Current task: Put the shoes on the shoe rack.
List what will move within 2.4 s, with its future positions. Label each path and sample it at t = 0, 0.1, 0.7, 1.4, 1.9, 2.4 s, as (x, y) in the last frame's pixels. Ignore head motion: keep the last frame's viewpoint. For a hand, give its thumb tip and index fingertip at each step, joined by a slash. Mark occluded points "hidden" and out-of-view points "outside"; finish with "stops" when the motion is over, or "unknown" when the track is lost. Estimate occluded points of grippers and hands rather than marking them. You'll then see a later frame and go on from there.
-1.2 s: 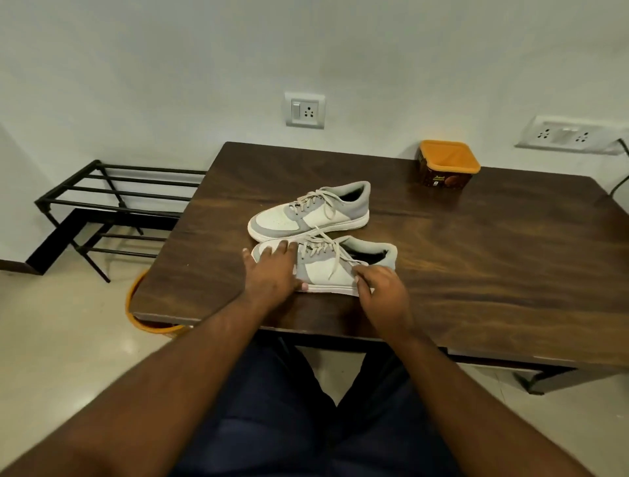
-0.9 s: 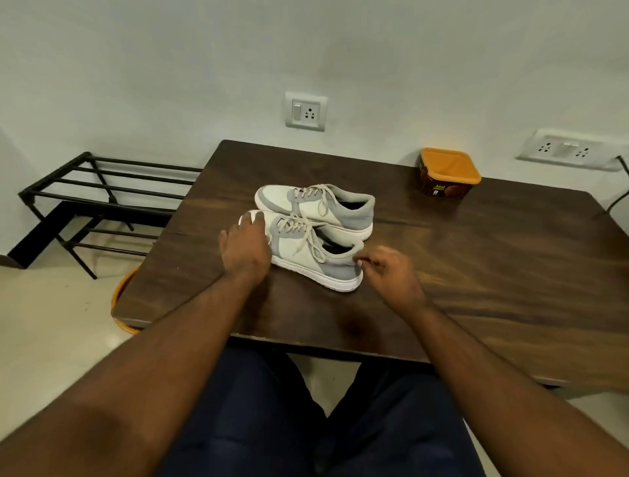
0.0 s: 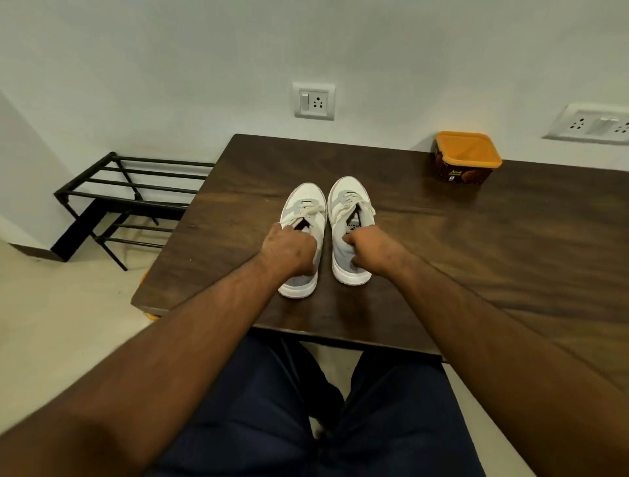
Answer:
white and grey sneaker: (302, 239) (302, 238) (305, 208) (153, 148) (84, 137) (138, 159)
white and grey sneaker: (351, 228) (351, 227) (345, 182) (179, 92) (85, 101) (142, 137)
left hand: (311, 261)/(302, 248) (310, 273)/(303, 252) (315, 256)/(317, 244) (168, 174)/(170, 175) (82, 157)/(92, 156) (127, 182)/(140, 178)
right hand: (358, 262)/(355, 255) (353, 257)/(349, 248) (344, 250)/(348, 251) (187, 174)/(205, 182) (99, 162)/(115, 166) (151, 185)/(150, 188)

